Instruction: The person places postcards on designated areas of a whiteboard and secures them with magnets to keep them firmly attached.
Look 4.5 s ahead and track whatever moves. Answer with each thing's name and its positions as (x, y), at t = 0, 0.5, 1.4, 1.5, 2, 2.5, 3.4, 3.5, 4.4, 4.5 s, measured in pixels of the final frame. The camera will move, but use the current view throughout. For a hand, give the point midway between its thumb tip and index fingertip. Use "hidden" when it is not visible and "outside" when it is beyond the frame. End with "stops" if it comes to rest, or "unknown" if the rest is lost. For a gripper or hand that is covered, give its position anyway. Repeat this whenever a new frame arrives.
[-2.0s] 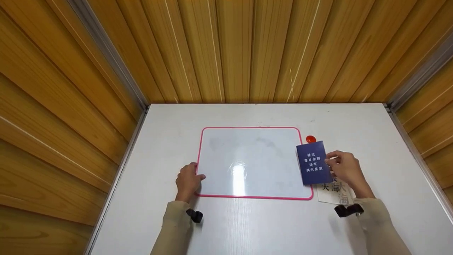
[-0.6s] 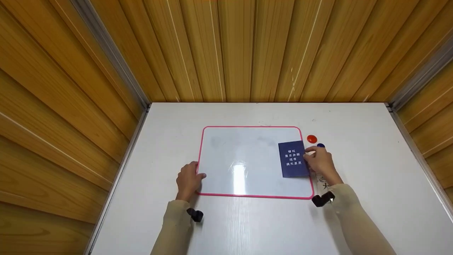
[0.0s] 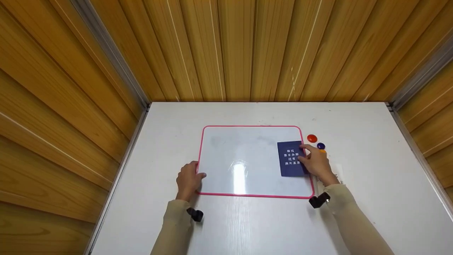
right hand: (304, 154) (302, 155) (300, 156) (299, 157) (297, 158) (299, 156) (319, 156) (321, 156) (328, 153) (328, 153)

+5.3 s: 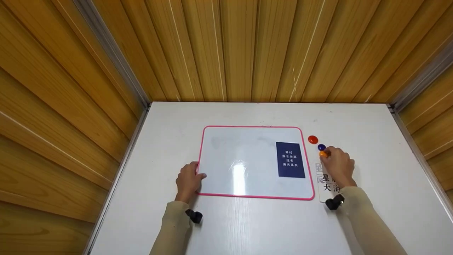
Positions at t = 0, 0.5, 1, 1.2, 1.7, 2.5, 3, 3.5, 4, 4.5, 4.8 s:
orange round magnet: (323, 154) (323, 153) (321, 151) (320, 151) (315, 148) (299, 142) (292, 141) stops
right hand: (328, 155) (328, 155) (326, 153) (325, 153) (318, 150) (302, 145) (295, 143) stops

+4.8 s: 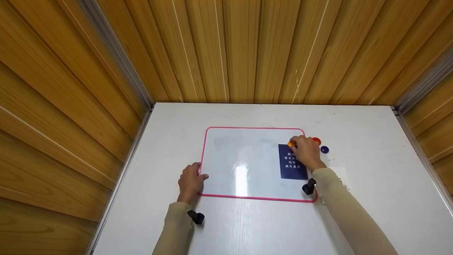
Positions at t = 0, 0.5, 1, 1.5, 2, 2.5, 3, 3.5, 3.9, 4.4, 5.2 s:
right hand: (294, 146) (294, 146) (301, 147) (319, 153) (328, 159) (333, 167) (335, 175) (339, 183) (340, 185) stops

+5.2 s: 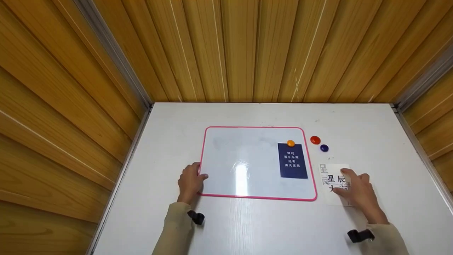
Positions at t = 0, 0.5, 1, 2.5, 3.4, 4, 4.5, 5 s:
white postcard with large black characters: (336, 184) (338, 182) (338, 182) (342, 176) (337, 169) (324, 166) (305, 161) (294, 159)
right hand: (343, 183) (351, 181) (352, 181) (361, 171) (354, 165) (341, 160) (321, 155) (308, 153)

